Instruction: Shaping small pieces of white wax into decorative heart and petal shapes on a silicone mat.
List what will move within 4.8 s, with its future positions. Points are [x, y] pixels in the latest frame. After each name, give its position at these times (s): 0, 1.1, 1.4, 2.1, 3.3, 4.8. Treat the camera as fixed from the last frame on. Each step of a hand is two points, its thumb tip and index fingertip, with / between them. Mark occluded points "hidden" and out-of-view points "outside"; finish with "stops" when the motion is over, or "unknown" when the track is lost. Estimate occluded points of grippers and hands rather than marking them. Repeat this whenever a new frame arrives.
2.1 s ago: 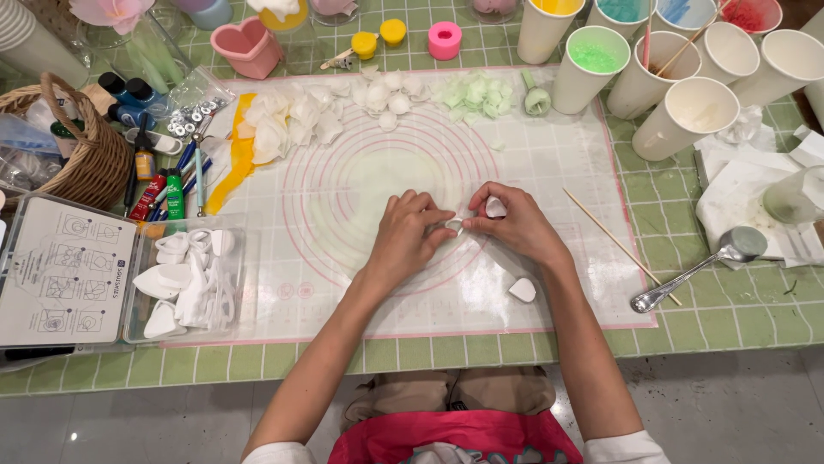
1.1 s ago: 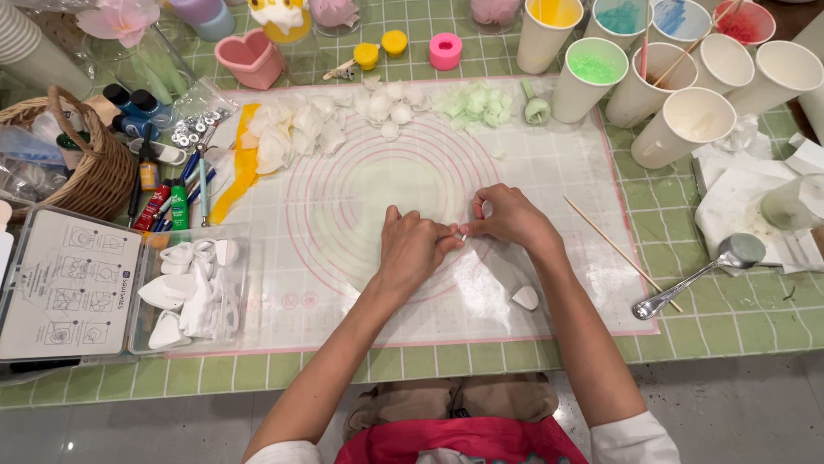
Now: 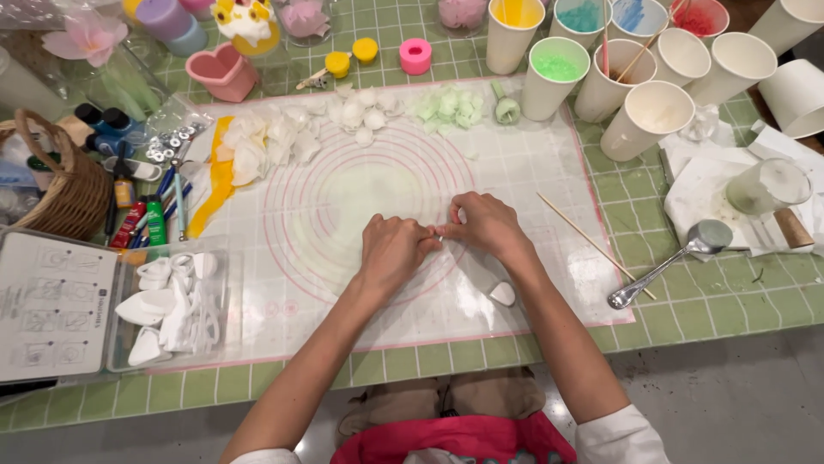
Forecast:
white petal-shaped ring cutter: [438, 237] [437, 239] [436, 241] [440, 204] [453, 215] [449, 210]
white petal press mold half: [461, 214] [469, 218] [468, 220] [481, 204] [481, 216] [482, 219]
left hand: [440, 244]/[432, 242] [432, 247]/[431, 237] [434, 250]/[432, 237] [441, 216]/[437, 187] [449, 211]/[450, 204] [447, 211]/[457, 211]
right hand: [438, 237]/[462, 230] [450, 220]/[463, 231] [449, 222]/[462, 229] [459, 204]/[447, 189] [462, 218]/[451, 202] [456, 220]/[456, 200]

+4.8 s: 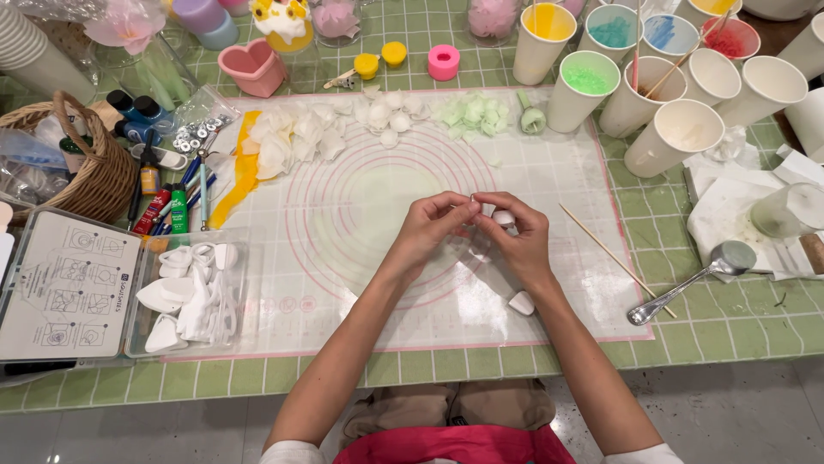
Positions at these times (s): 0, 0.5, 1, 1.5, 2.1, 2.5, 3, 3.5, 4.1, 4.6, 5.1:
white petal-shaped ring cutter: [471, 206] [460, 198] [442, 210] [431, 208] [442, 216] [449, 216] [447, 210] hidden hidden [474, 200] hidden
white petal press mold half: [503, 218] [508, 216] [506, 217] [494, 211] [476, 219] [476, 219] [477, 217] [503, 194] [512, 194] [510, 196] hidden
white petal press mold half: [521, 303] [521, 303] [521, 303] [521, 303] [521, 303] [521, 303] [521, 303] [521, 303] [520, 305] [507, 191] [508, 190]
thin pale green wax petal: hidden [472, 200] [483, 203] [470, 206] [475, 214] [474, 214] [474, 212] [503, 190] [512, 190] hidden hidden
left hand: [470, 207]/[479, 208] [465, 205]/[462, 191] [447, 193]/[466, 195] [463, 207]/[463, 209] [466, 222]/[465, 222] [470, 219]/[464, 220] [474, 212]/[459, 211] [489, 277]/[487, 253] [508, 319]/[509, 282] [501, 211]/[496, 182] [514, 207]/[502, 183]
right hand: [477, 217]/[478, 197] [481, 208]/[480, 198] [493, 201]/[486, 201] [507, 201]/[485, 181] [486, 209]/[468, 205] [485, 209]/[468, 205] [484, 212]/[470, 204] [517, 192]/[504, 169] [530, 186]/[512, 168] [527, 189]/[504, 173] [527, 188]/[502, 174]

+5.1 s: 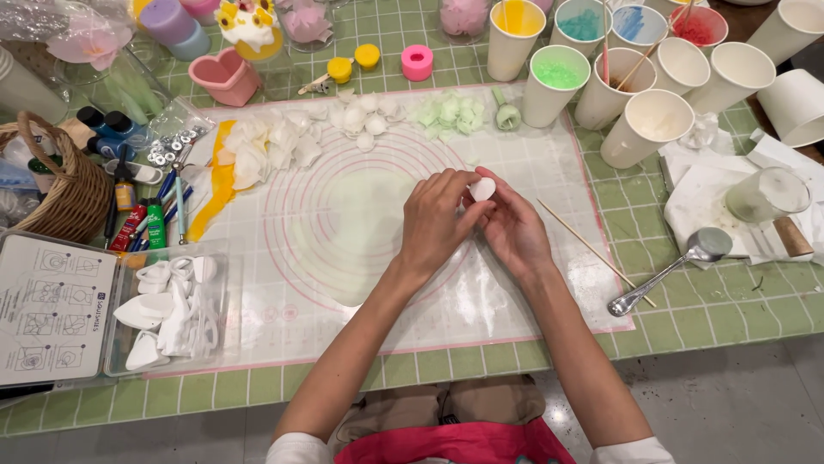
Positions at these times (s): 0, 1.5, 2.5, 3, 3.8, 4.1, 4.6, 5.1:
white petal-shaped ring cutter: hidden hidden hidden hidden [430, 192] [437, 194] [443, 200] [451, 206]
white petal press mold half: hidden [493, 198] [488, 198] [482, 195] [480, 181] [508, 167] [522, 166] [492, 194]
white petal press mold half: [482, 189] [489, 188] [483, 186] [476, 186] [458, 174] [484, 189] [507, 292] [507, 292]
thin pale green wax petal: hidden hidden hidden hidden hidden [507, 163] [521, 162] [485, 192]
left hand: [491, 205]/[478, 182] [491, 198]/[493, 189] [495, 206]/[485, 187] [487, 190]/[473, 193] [468, 183]/[456, 168] [471, 191]/[464, 191] [516, 268]/[503, 254] [484, 197]/[480, 181]
right hand: [505, 185]/[479, 172] [500, 195]/[488, 181] [495, 205]/[483, 162] [492, 195]/[477, 178] [479, 192]/[480, 166] [520, 174]/[502, 156] [543, 168]/[512, 154] [500, 194]/[484, 182]

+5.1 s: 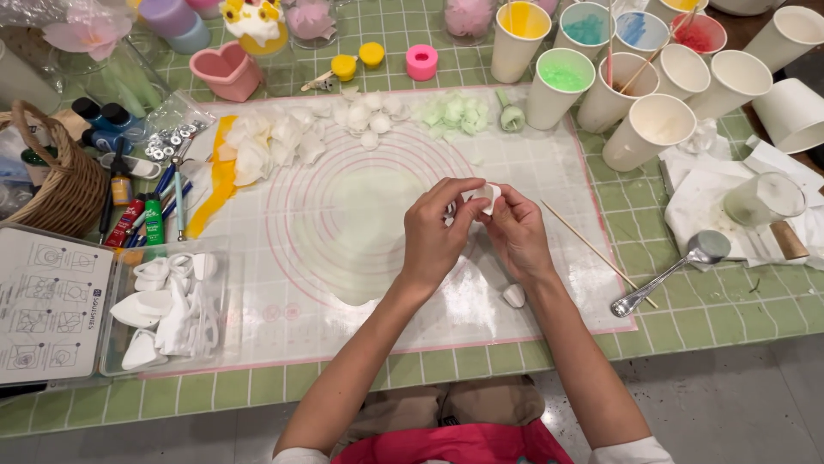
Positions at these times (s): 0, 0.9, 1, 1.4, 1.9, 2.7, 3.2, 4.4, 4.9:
white petal-shaped ring cutter: [451, 209] [438, 207] [438, 206] [447, 223] [445, 230] [436, 200] [435, 208] [435, 208] [414, 173]
white petal press mold half: [491, 197] [486, 199] [486, 199] [491, 208] [488, 207] [506, 213] [518, 217] [513, 218] [516, 206]
thin pale green wax petal: [484, 195] [479, 199] [478, 198] [484, 208] [482, 204] [475, 192] [477, 197] [472, 198] [451, 166]
left hand: [483, 200]/[480, 184] [479, 206]/[467, 201] [480, 206]/[462, 204] [488, 220]/[493, 193] [473, 221]/[487, 208] [463, 192]/[463, 193] [470, 199]/[471, 197] [468, 205]/[465, 204] [441, 169]/[442, 169]
right hand: [498, 197]/[482, 185] [508, 195]/[479, 182] [504, 201]/[474, 184] [502, 210]/[485, 200] [504, 203]/[482, 200] [490, 202]/[479, 198] [488, 200]/[480, 191] [482, 200]/[477, 191] [510, 183]/[500, 173]

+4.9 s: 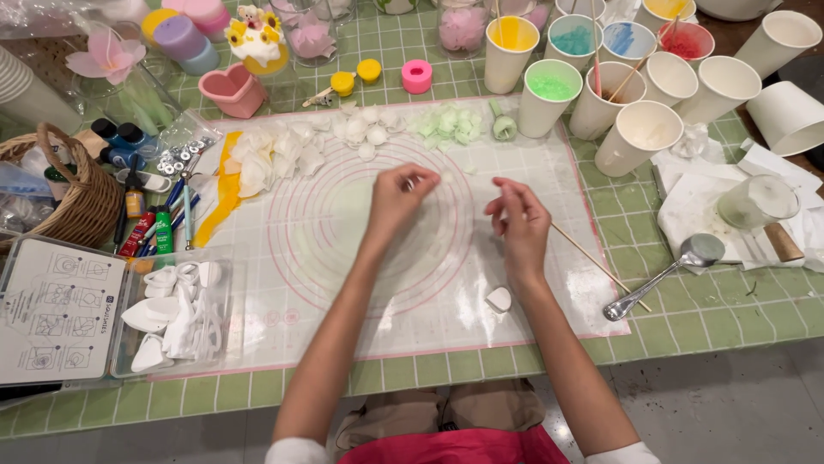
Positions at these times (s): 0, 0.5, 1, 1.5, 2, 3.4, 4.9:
white petal-shaped ring cutter: [409, 184] [422, 183] [435, 182] [448, 217] [460, 223] [434, 222] [430, 224]
white petal press mold half: [509, 214] [512, 204] [499, 219] [485, 234] [489, 234] hidden hidden
thin pale green wax petal: [445, 177] [463, 148] hidden hidden hidden hidden hidden
left hand: [436, 180]/[437, 179] [458, 148]/[455, 149] [435, 175]/[442, 153] [441, 209]/[443, 197] [444, 213]/[451, 207] [434, 230]/[434, 196] [432, 228]/[425, 223]
right hand: [502, 192]/[492, 182] [519, 193]/[508, 175] [487, 201]/[474, 199] [457, 226]/[451, 227] [462, 223]/[452, 218] [449, 235]/[438, 212] [447, 231]/[440, 231]

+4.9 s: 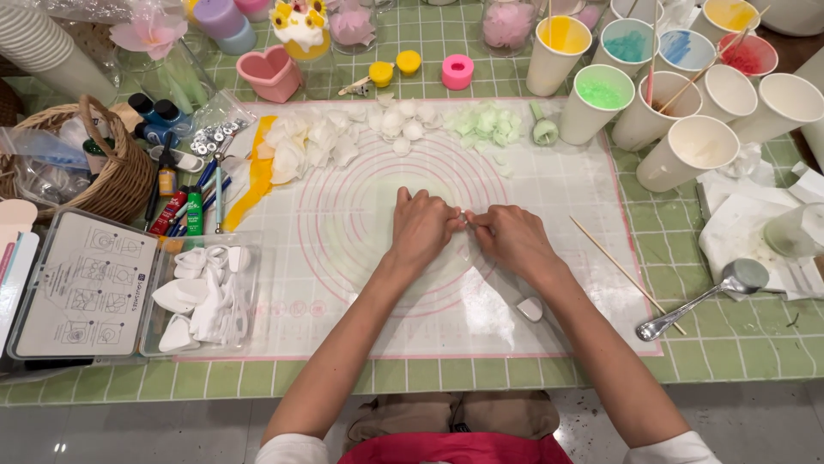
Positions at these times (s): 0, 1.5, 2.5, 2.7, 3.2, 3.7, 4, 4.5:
white petal-shaped ring cutter: [462, 217] [466, 213] [466, 215] [468, 204] [497, 215] [496, 232] [495, 234] [490, 226]
white petal press mold half: hidden [501, 237] [500, 237] [508, 237] [526, 235] [525, 243] [524, 242] [534, 237]
left hand: [464, 222]/[457, 215] [466, 223]/[461, 212] [468, 221]/[462, 209] [470, 212]/[462, 199] [488, 212]/[495, 208] [492, 234]/[490, 226] [490, 234]/[486, 228] [489, 224]/[480, 222]
right hand: [479, 226]/[471, 225] [488, 239]/[476, 211] [488, 239]/[478, 212] [488, 236]/[480, 208] [495, 231]/[495, 197] [493, 246]/[486, 217] [492, 248]/[484, 218] [502, 232]/[496, 225]

